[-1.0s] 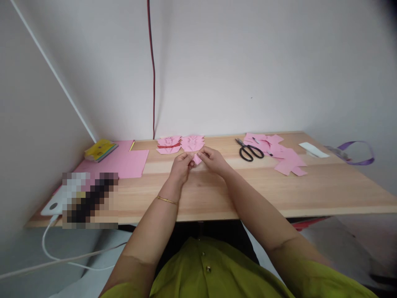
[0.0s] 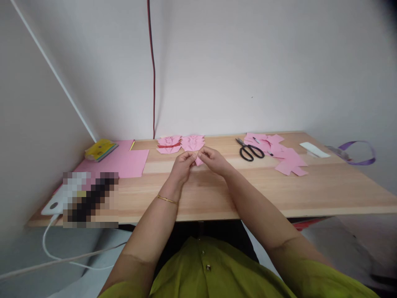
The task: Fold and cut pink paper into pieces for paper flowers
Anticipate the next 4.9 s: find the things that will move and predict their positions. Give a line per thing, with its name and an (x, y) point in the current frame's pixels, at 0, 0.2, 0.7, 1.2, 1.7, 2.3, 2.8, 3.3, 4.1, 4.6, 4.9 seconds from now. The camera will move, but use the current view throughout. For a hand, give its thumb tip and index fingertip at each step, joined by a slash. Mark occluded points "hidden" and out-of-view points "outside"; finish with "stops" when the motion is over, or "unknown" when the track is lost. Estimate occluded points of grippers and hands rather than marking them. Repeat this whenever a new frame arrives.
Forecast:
small folded pink paper piece: (198, 161) (199, 161) (195, 156) (195, 160) (194, 161) (195, 154) (198, 160) (196, 156) (197, 153) stops

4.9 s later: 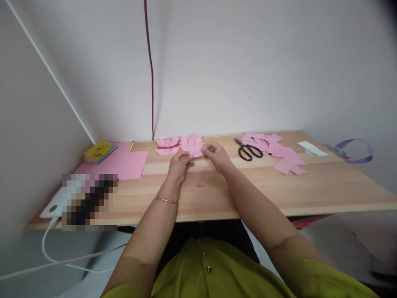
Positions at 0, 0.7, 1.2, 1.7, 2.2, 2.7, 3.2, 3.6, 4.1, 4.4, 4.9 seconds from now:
left hand: (195, 157)/(188, 156) (196, 156)/(192, 156) (194, 154)/(189, 155) (186, 149)/(184, 151) (194, 155)/(190, 154) (194, 155)/(191, 158) (195, 156)/(191, 158) (189, 154)/(185, 156) (188, 154)/(182, 156) (192, 155)/(186, 155) (189, 153)/(182, 155)
right hand: (203, 149)/(206, 151) (196, 155)/(195, 152) (194, 158)/(192, 157) (194, 160)/(192, 158) (197, 156)/(196, 154) (197, 160)/(194, 154) (198, 153)/(200, 155) (200, 150)/(203, 155) (200, 150)/(205, 155) (197, 153)/(201, 156) (195, 156)/(197, 158)

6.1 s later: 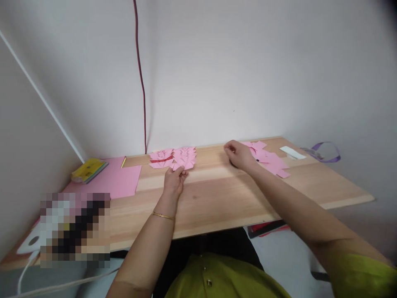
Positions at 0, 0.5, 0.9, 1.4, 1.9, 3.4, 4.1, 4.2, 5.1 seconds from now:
small folded pink paper piece: (182, 166) (184, 166) (187, 166) (195, 163) (191, 163) (189, 168) stops
white pen with black ends: (255, 156) (251, 148) (258, 136) (206, 145) (202, 160) (209, 167) stops
left hand: (185, 167)/(179, 168) (187, 167)/(181, 169) (190, 167)/(184, 169) (198, 166)/(196, 166) (194, 165)/(192, 168) stops
right hand: (228, 150)/(226, 150) (255, 158)/(253, 151) (253, 150)/(250, 143) (213, 155)/(204, 151) (200, 168)/(199, 167) stops

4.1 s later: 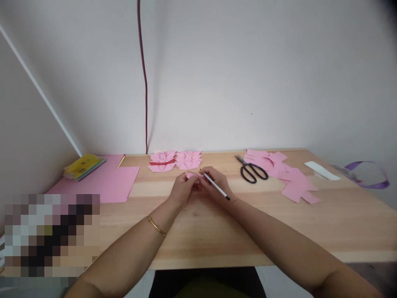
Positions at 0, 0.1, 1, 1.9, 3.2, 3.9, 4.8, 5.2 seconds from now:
white pen with black ends: (215, 185) (215, 187) (219, 188) (225, 188) (218, 188) stops

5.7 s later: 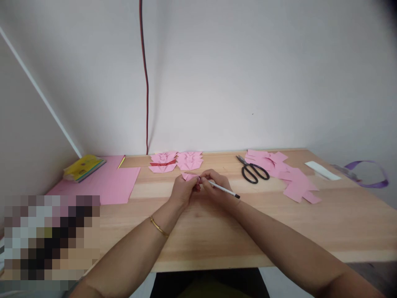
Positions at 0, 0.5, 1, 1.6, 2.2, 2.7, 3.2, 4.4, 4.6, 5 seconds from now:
white pen with black ends: (220, 187) (225, 178) (221, 181) (222, 184) (221, 184) (221, 184) (221, 184) (219, 184) (227, 175) (232, 177)
right hand: (204, 181)/(202, 180) (217, 170)/(213, 167) (203, 171)/(203, 171) (203, 178)/(203, 179) (203, 178)/(202, 179) (203, 178)/(202, 179) (203, 178)/(202, 178) (201, 179)/(200, 179) (214, 168)/(212, 166) (232, 166)/(227, 164)

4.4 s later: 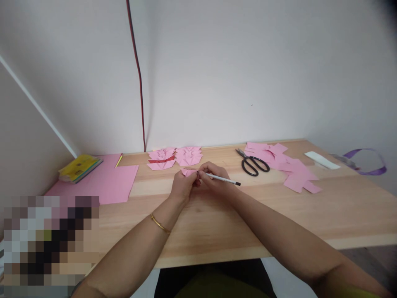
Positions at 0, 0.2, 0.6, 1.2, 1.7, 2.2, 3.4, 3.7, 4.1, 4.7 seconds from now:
small folded pink paper piece: (190, 172) (196, 172) (196, 172) (194, 173) (192, 173) (191, 173) (196, 171) (197, 171) (201, 170) (203, 169)
white pen with black ends: (220, 178) (227, 169) (232, 171) (228, 178) (223, 179) (222, 179) (242, 175) hidden hidden hidden
left hand: (200, 175)/(198, 178) (198, 172)/(196, 175) (198, 172)/(194, 173) (202, 172)/(200, 176) (202, 173)/(199, 177) (201, 173)/(199, 175) (200, 172)/(196, 173) (200, 172)/(196, 173) (197, 167)/(195, 169) (191, 163)/(189, 176)
right hand: (201, 174)/(200, 175) (214, 162)/(211, 161) (232, 160)/(227, 158) (207, 170)/(204, 172) (205, 172)/(202, 174) (205, 173)/(202, 174) (236, 165)/(229, 164) (228, 156)/(224, 156) (210, 167)/(210, 170) (215, 166)/(216, 168)

